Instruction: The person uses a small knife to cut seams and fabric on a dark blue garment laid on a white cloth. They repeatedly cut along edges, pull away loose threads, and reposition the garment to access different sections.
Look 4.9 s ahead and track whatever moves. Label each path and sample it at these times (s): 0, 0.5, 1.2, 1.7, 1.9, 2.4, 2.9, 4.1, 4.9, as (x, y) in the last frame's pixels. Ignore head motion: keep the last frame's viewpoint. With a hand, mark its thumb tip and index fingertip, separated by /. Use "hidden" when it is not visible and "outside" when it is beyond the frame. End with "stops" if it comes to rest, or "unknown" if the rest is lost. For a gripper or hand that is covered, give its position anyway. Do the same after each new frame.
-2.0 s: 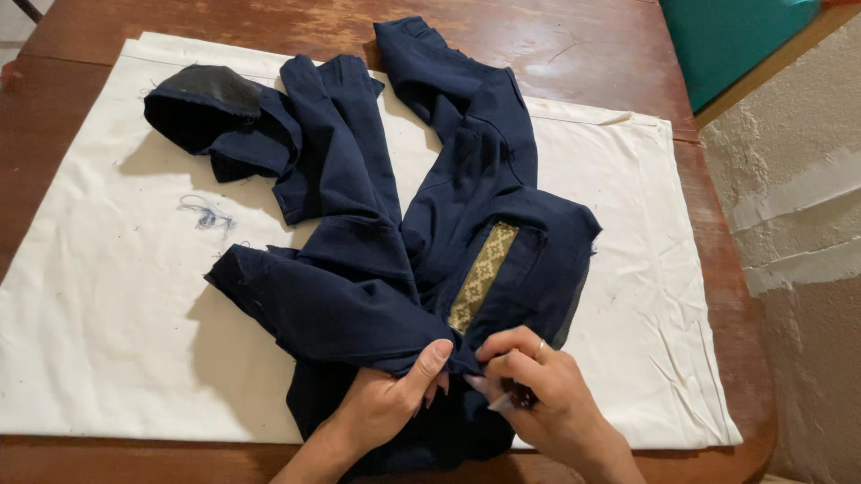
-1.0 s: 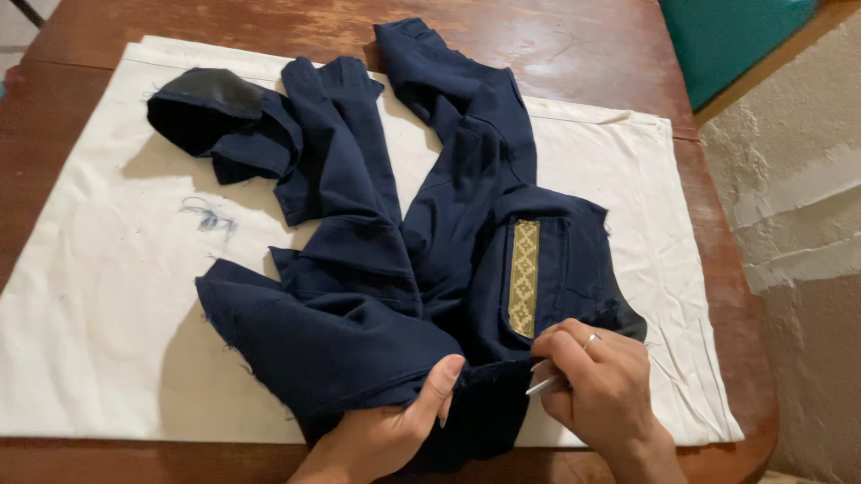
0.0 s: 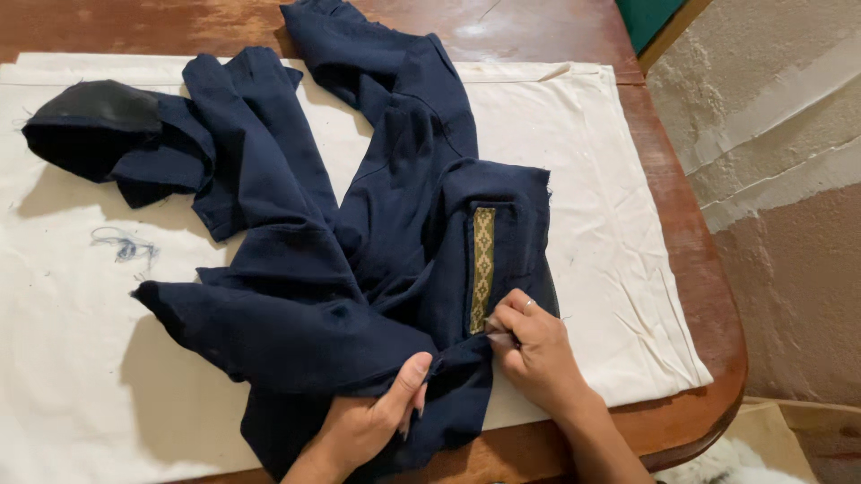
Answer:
blue-handled thread snips: (506, 339) (502, 379) (481, 393) (481, 396) (480, 396) (476, 398) stops
left hand: (427, 354)/(413, 414) (428, 354)/(408, 414) (421, 368)/(410, 413) (426, 368)/(411, 411) (424, 369)/(405, 414) (426, 371)/(408, 413) (425, 372)/(406, 410) (425, 373)/(406, 413) (425, 380)/(408, 412)
right hand: (500, 333)/(498, 338) (513, 382)/(463, 376) (481, 378)/(466, 418) (474, 376)/(469, 419) (471, 376)/(466, 415) (464, 376)/(468, 419) (466, 380)/(469, 422) (464, 377)/(468, 422) (459, 376)/(461, 418)

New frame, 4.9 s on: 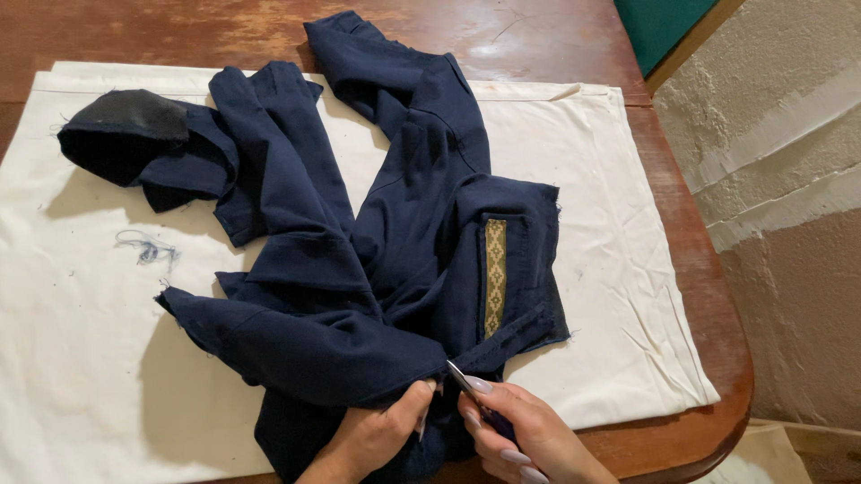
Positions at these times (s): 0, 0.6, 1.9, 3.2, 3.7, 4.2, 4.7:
blue-handled thread snips: (483, 402) (488, 405) (625, 303) (604, 303) stops
left hand: (435, 386)/(418, 417) (421, 373)/(409, 412) (434, 373)/(410, 422) (394, 367)/(392, 423) (392, 363)/(406, 383) (392, 359)/(388, 419) (401, 363)/(374, 337)
right hand: (469, 383)/(471, 424) (477, 384)/(475, 429) (602, 298)/(625, 283) (461, 393)/(506, 365) (491, 334)/(523, 339) (476, 346)/(519, 337) (483, 315)/(542, 328)

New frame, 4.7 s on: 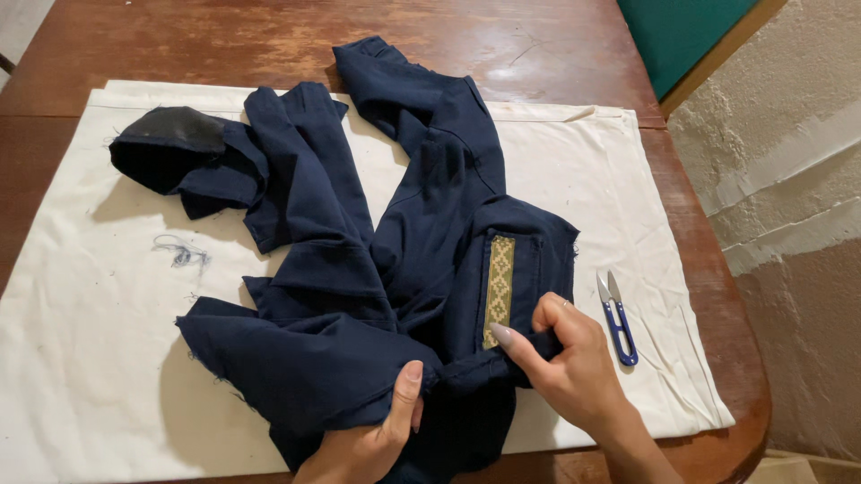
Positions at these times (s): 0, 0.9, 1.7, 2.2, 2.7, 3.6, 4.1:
left hand: (417, 372)/(391, 346) (421, 363)/(416, 432) (437, 394)/(431, 408) (408, 389)/(387, 384) (390, 409)/(390, 397) (420, 383)/(389, 359) (387, 333)/(397, 396)
right hand: (498, 328)/(556, 343) (506, 354)/(518, 360) (486, 314)/(505, 344) (484, 314)/(511, 339) (464, 319)/(483, 339) (608, 326)/(635, 316) (513, 314)/(511, 318)

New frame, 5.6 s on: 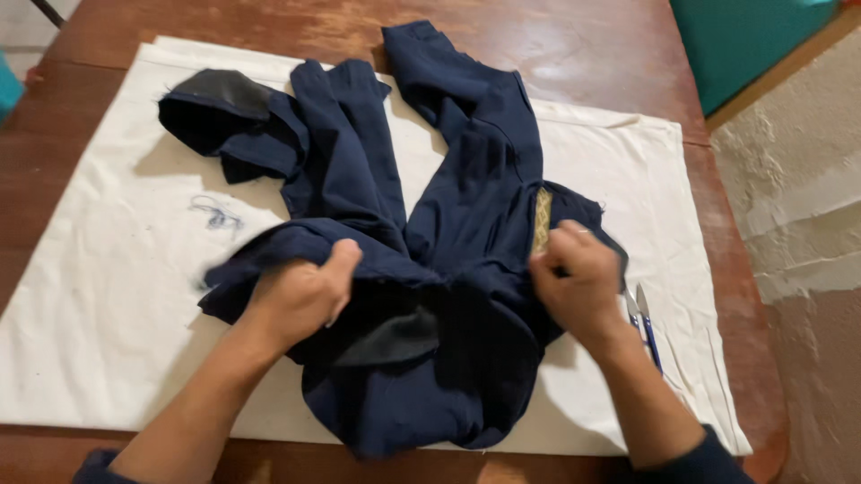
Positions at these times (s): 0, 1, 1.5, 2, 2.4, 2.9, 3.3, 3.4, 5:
left hand: (363, 230)/(342, 312) (442, 360)/(416, 325) (440, 365)/(411, 293) (433, 337)/(455, 362) (406, 391)/(408, 406) (415, 367)/(438, 381) (424, 361)/(439, 421) (424, 362)/(441, 421) (423, 418)/(404, 382)
right hand: (533, 244)/(553, 267) (481, 282)/(468, 270) (461, 297)/(466, 284) (453, 390)/(456, 385) (461, 400)/(455, 384) (512, 380)/(527, 352) (553, 378)/(541, 356) (557, 377)/(548, 364) (491, 369)/(502, 391)

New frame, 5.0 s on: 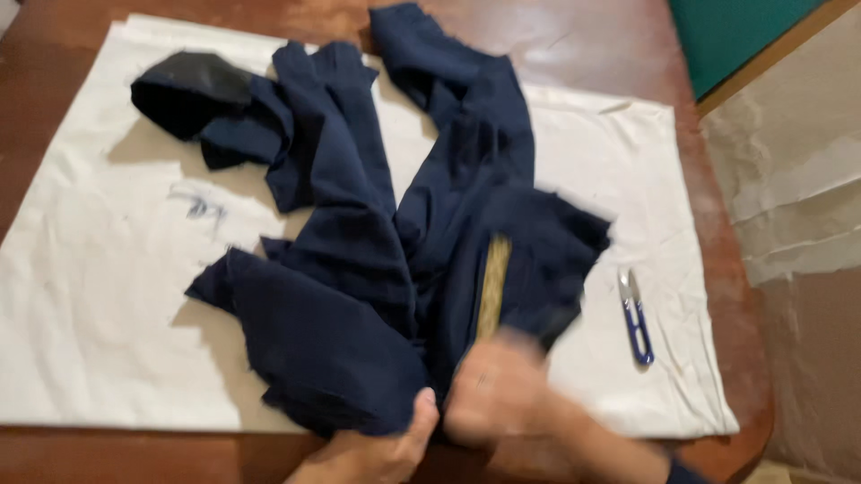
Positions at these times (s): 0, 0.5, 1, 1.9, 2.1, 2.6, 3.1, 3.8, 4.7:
blue-handled thread snips: (635, 317) (635, 317) (635, 317) (630, 320) (632, 323) (616, 415) (559, 341) (434, 208) (455, 318)
left hand: (417, 414)/(397, 378) (411, 414)/(382, 359) (406, 417)/(377, 390) (415, 393)/(440, 425) (420, 402)/(439, 441) (441, 382)/(468, 346) (449, 346)/(429, 320) (416, 322)/(417, 327) (392, 349)/(409, 341)
right hand: (485, 363)/(496, 384) (513, 311)/(544, 352) (523, 322)/(556, 350) (624, 318)/(638, 320) (626, 318)/(633, 315) (615, 372)/(602, 385) (522, 366)/(538, 303) (443, 217)/(431, 176) (446, 326)/(460, 337)

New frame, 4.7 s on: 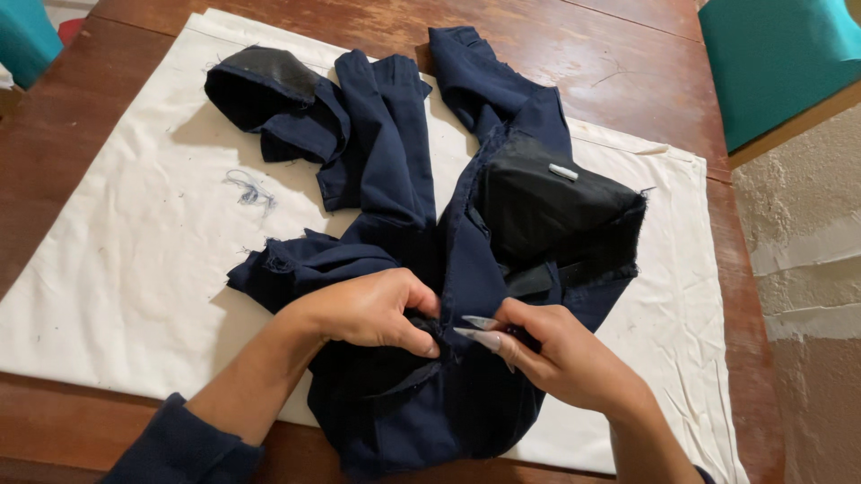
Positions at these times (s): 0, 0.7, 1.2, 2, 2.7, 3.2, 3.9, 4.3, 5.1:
blue-handled thread snips: (504, 329) (482, 334) (475, 333) (467, 330) (467, 332) (465, 330) (457, 323) (478, 316) (521, 292)
left hand: (432, 352)/(447, 346) (434, 356)/(445, 348) (441, 358)/(445, 349) (442, 359)/(421, 351) (445, 364)/(439, 355) (449, 366)/(439, 356) (449, 369)/(436, 357) (455, 373)/(434, 359) (424, 340)/(430, 309)
right hand: (487, 337)/(498, 349) (474, 347)/(501, 348) (472, 344)/(500, 341) (462, 336)/(499, 334) (464, 338)/(497, 334) (466, 338)/(496, 332) (458, 329)/(490, 322) (476, 328)/(502, 320) (483, 309)/(531, 319)

